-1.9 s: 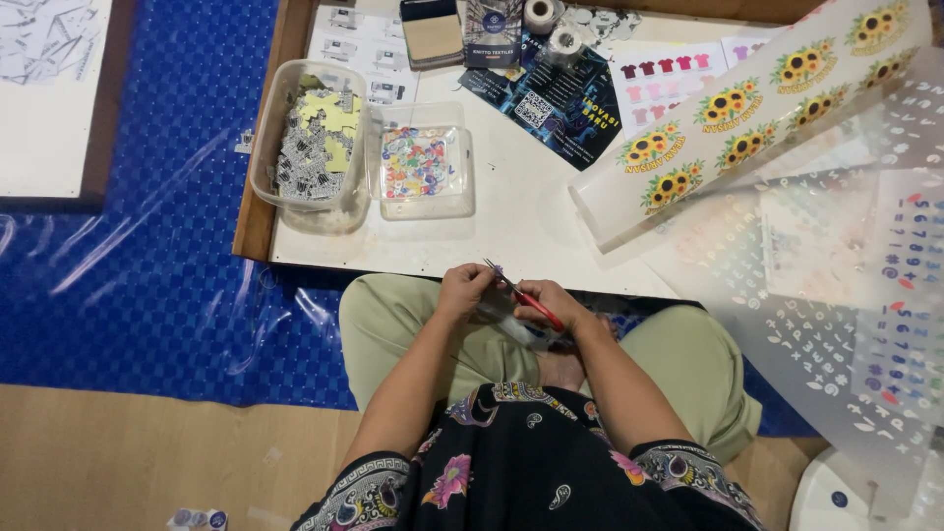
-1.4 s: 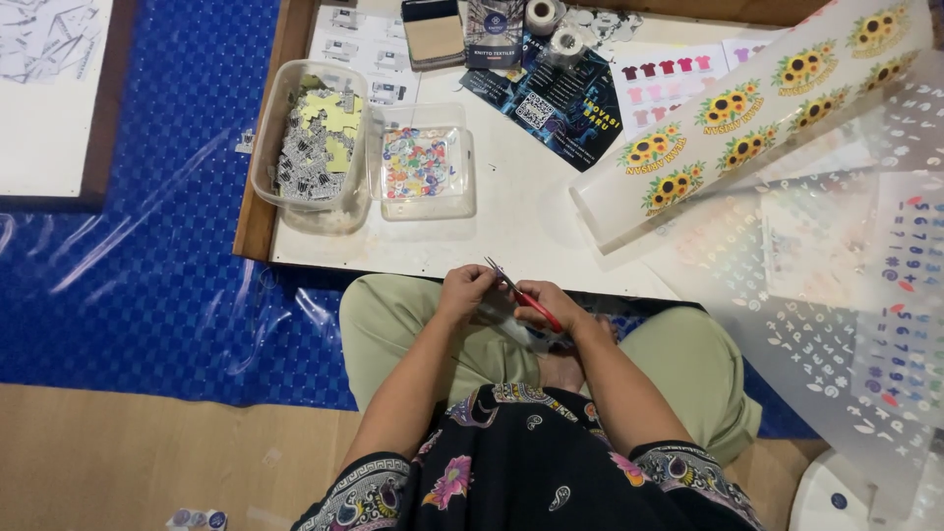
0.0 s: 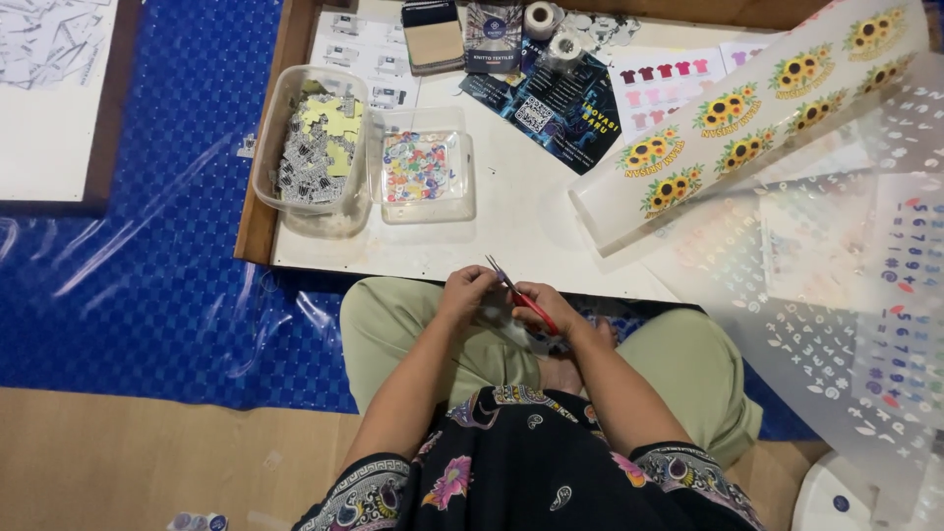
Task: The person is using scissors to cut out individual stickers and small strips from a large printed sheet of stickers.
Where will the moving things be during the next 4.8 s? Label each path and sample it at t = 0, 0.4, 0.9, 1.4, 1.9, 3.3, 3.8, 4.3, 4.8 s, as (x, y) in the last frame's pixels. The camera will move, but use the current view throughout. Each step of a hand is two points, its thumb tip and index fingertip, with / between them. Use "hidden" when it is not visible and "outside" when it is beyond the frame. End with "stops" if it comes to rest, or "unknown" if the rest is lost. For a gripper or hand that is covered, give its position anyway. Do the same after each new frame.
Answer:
red-handled scissors: (518, 294) (517, 294) (517, 292) (516, 292) (519, 293) (606, 312) (588, 299) (597, 288) (604, 279)
small purple sticker cutout: (500, 279) (502, 277) (502, 276) (501, 276) (500, 276) (434, 178) hidden hidden hidden
left hand: (499, 277)/(499, 281) (497, 278)/(497, 282) (501, 280)/(500, 282) (499, 279)/(500, 281) (496, 277)/(496, 279) (438, 183)/(427, 179) (504, 294)/(502, 291) (489, 228)/(439, 219) (568, 305)/(567, 257)
right hand: (507, 312)/(513, 306) (506, 313)/(512, 305) (505, 312)/(512, 306) (506, 312)/(511, 306) (507, 312)/(515, 306) (586, 345)/(598, 324) (574, 318)/(585, 299) (580, 301)/(596, 286) (584, 290)/(600, 277)

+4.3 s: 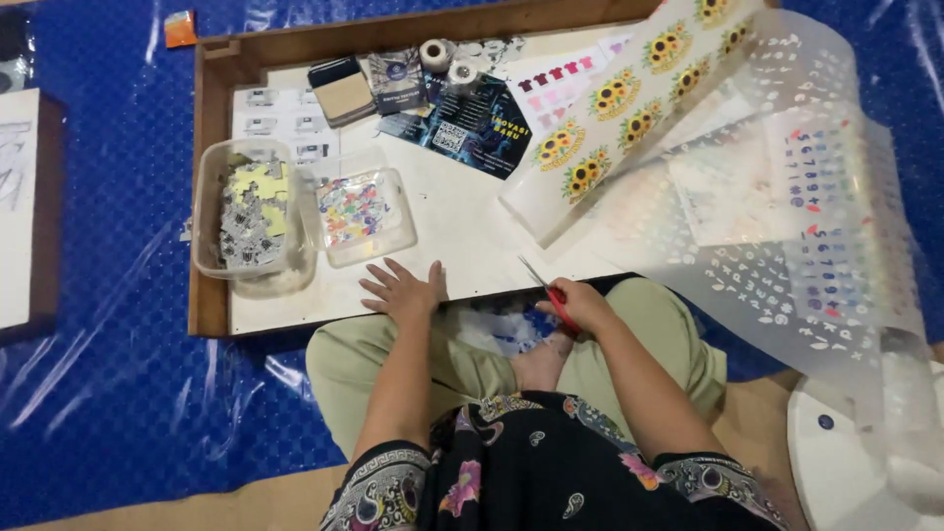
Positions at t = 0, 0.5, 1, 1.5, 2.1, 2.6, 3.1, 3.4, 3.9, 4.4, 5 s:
red-handled scissors: (550, 292) (553, 282) (553, 278) (553, 282) (642, 231) (623, 239) (623, 238) (619, 239) (617, 240) (629, 238) (638, 260)
large translucent sticker sheet with sunflowers and letters: (708, 180) (708, 180) (708, 180) (708, 180) (708, 180) (743, 170) (717, 165) (704, 163) (703, 161) (706, 168) (729, 185)
left hand: (436, 260)/(388, 263) (527, 315)/(515, 270) (554, 371)/(575, 344) (521, 332)/(521, 325) (520, 327)/(518, 327) (518, 247)/(542, 226) (466, 160)/(463, 176) (458, 182)/(463, 187) (472, 193)/(461, 193) (512, 180)/(512, 180) (549, 254)/(551, 250)
right hand: (536, 309)/(549, 292) (537, 297)/(551, 282) (537, 292)/(549, 278) (538, 298)/(550, 279) (635, 240)/(656, 221) (611, 250)/(626, 232) (612, 252)/(627, 233) (612, 253)/(625, 235) (610, 254)/(623, 235) (617, 248)/(634, 229) (656, 241)/(672, 225)

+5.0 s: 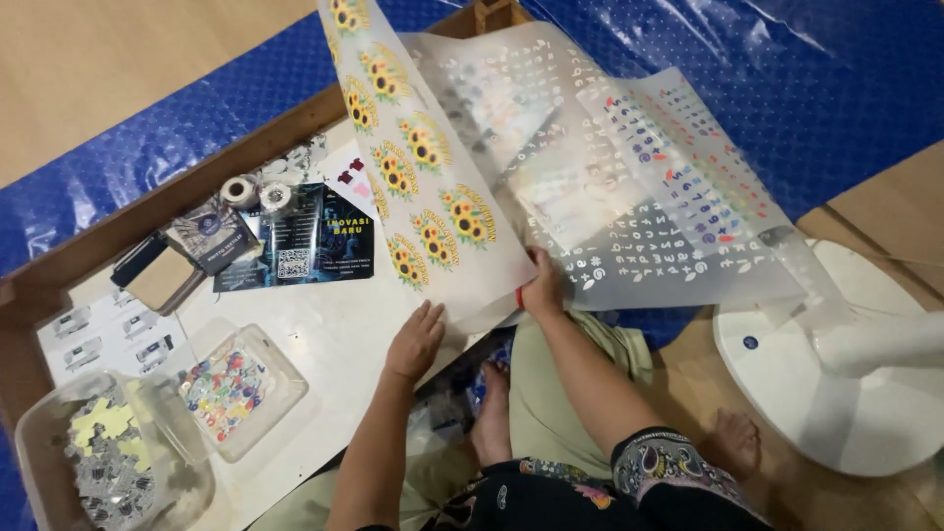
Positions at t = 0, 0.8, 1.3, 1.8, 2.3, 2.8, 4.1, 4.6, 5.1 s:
red-handled scissors: (521, 294) (547, 255) (665, 233) (714, 252) (612, 237) (691, 348) (602, 181) (407, 358) (426, 392)
large translucent sticker sheet with sunflowers and letters: (558, 192) (558, 178) (549, 179) (557, 180) (559, 192) (543, 203) (535, 213) (455, 203) (427, 228)
left hand: (439, 332)/(439, 327) (401, 308)/(403, 301) (396, 308)/(396, 293) (510, 311)/(529, 283) (412, 263)/(411, 238) (461, 336)/(475, 291) (535, 359)/(543, 325) (489, 443)/(488, 421) (353, 287)/(338, 281)
right hand: (526, 269)/(531, 249) (526, 263)/(549, 247) (645, 229)/(675, 226) (696, 244)/(720, 242) (594, 239)/(625, 223) (673, 346)/(698, 339) (601, 201)/(610, 171) (411, 359)/(405, 343) (435, 400)/(420, 388)

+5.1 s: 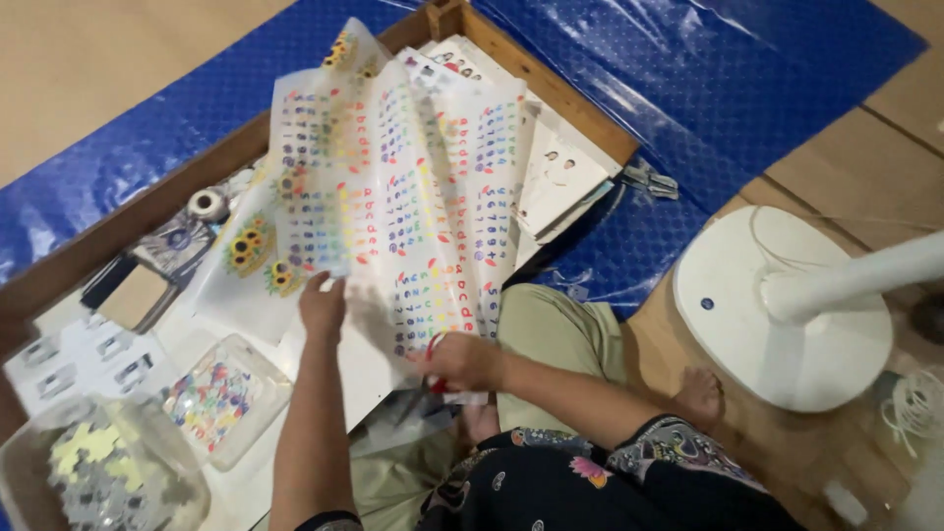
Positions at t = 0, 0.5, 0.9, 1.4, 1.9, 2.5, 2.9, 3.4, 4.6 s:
red-handled scissors: (428, 369) (511, 259) (538, 170) (568, 117) (592, 87) (445, 408) (438, 432) (449, 362) (428, 394)
large translucent sticker sheet with sunflowers and letters: (413, 214) (408, 234) (426, 214) (481, 184) (477, 189) (461, 228) (435, 240) (442, 248) (414, 240)
left hand: (345, 279)/(329, 275) (333, 295)/(313, 287) (354, 287)/(322, 281) (431, 243)/(408, 238) (365, 317)/(361, 321) (350, 387)/(337, 385) (295, 418)/(302, 408) (317, 399)/(307, 387) (374, 361)/(378, 365)
right hand: (436, 377)/(422, 365) (492, 266)/(510, 252) (537, 180)/(540, 167) (575, 129)/(572, 107) (593, 93)/(596, 78) (430, 431)/(439, 430) (429, 437)/(434, 451) (447, 380)/(438, 364) (415, 403)/(434, 410)

